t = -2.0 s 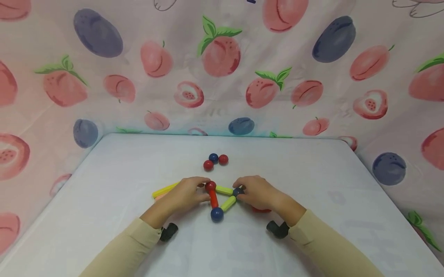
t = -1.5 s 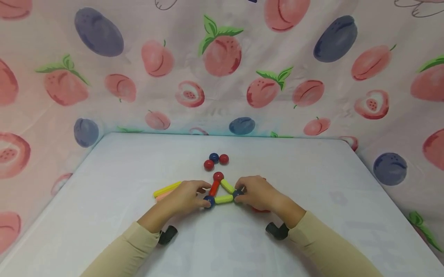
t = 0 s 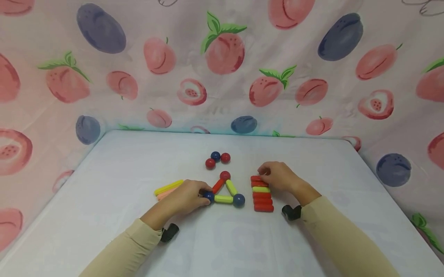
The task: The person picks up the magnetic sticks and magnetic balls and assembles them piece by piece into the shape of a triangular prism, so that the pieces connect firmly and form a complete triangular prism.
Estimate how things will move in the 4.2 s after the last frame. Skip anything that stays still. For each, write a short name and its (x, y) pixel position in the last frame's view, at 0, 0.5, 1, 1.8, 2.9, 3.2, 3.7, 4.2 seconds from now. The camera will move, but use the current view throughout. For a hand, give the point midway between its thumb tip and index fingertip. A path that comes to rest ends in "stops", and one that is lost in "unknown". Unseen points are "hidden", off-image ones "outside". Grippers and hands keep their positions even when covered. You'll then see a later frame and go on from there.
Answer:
short red magnetic stick: (259, 178) (255, 177) (250, 168) (231, 167) (225, 168) (224, 168) (219, 168) (219, 168)
right hand: (260, 175) (256, 175) (249, 168) (231, 167) (227, 167) (228, 168) (252, 176) (258, 180)

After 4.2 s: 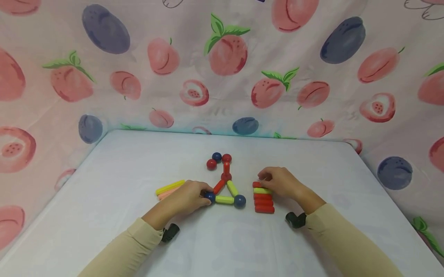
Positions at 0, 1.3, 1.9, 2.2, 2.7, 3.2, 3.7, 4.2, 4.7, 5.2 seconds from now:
short red magnetic stick: (227, 168) (227, 168) (227, 168) (227, 168) (227, 168) (217, 169) (213, 172) (212, 175) (210, 183) (208, 183)
short red magnetic stick: (259, 185) (257, 175) (244, 182) (242, 185) (242, 185) (242, 183) (242, 181) (242, 179) (237, 174) (236, 174)
left hand: (214, 198) (214, 200) (214, 200) (214, 200) (214, 200) (215, 204) (213, 174) (217, 173) (213, 183) (213, 183)
right hand: (259, 181) (254, 174) (243, 182) (242, 184) (241, 185) (241, 182) (242, 180) (241, 178) (236, 175) (235, 174)

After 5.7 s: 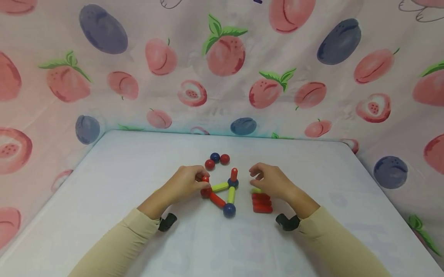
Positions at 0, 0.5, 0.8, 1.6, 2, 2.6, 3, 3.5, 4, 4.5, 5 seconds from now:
short red magnetic stick: (206, 182) (202, 182) (205, 183) (205, 184) (205, 184) (205, 184) (206, 184) (203, 188) (204, 197) stops
short red magnetic stick: (234, 175) (234, 175) (234, 175) (234, 175) (234, 175) (234, 175) (234, 175) (225, 170) (210, 171) stops
short yellow-green magnetic stick: (257, 191) (258, 190) (258, 189) (256, 179) (241, 188) (233, 201) (231, 203) (233, 196) (233, 187) stops
right hand: (251, 177) (261, 188) (261, 187) (253, 179) (241, 188) (232, 201) (230, 203) (233, 195) (233, 185) (241, 173) (231, 159)

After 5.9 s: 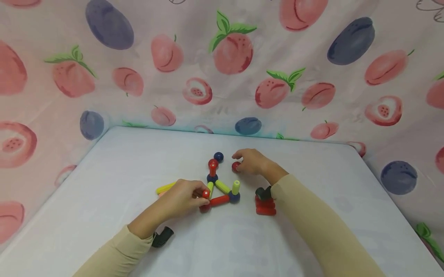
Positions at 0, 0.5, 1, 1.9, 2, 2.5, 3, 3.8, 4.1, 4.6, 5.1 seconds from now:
red magnetic ball: (236, 166) (241, 170) (238, 164) (216, 187) (214, 188) (208, 190) stops
red magnetic ball: (213, 163) (213, 163) (213, 163) (213, 163) (213, 163) (213, 163) (213, 163) (213, 163) (213, 163) (215, 164) (222, 169)
left hand: (211, 200) (210, 200) (210, 200) (212, 192) stops
right hand: (235, 163) (239, 169) (237, 164) (216, 186) (214, 187) (211, 189) (217, 182) (226, 156) (218, 159) (217, 162) (222, 168)

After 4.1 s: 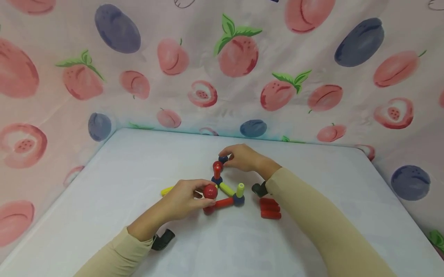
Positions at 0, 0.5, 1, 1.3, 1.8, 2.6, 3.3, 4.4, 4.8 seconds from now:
red magnetic ball: (218, 165) (220, 166) (227, 171) (228, 166) (222, 159) (217, 163) stops
blue magnetic ball: (223, 158) (223, 158) (223, 158) (223, 158) (223, 158) (223, 158) (224, 158) (243, 167) (242, 168)
right hand: (222, 161) (221, 165) (226, 170) (227, 167) (224, 159) (219, 163) (227, 156) (243, 166) (244, 168)

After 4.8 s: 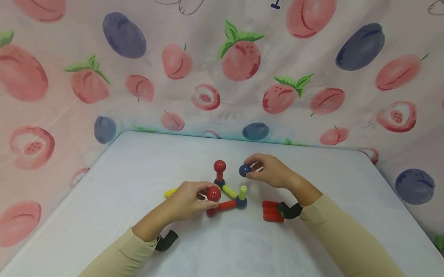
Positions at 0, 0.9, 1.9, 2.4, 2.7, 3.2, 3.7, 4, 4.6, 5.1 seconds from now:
magnetic stick-and-ball triangle: (225, 199) (226, 199) (225, 199) (226, 199) (226, 199) (232, 191) stops
short red magnetic stick: (219, 176) (219, 176) (219, 176) (220, 176) (220, 176) (233, 169) stops
red magnetic ball: (214, 194) (214, 194) (213, 193) (214, 192) (213, 190) (217, 177) stops
red magnetic ball: (220, 165) (220, 165) (220, 165) (220, 166) (220, 166) (234, 159) stops
blue magnetic ball: (245, 170) (245, 183) (242, 187) (243, 186) (245, 186) (249, 183) (247, 179) stops
left hand: (220, 197) (220, 197) (219, 192) (219, 192) (219, 192) (221, 179) (221, 177) (220, 178) (206, 182) (195, 196)
right hand: (246, 170) (246, 183) (243, 188) (244, 188) (245, 188) (247, 184) (246, 179) stops

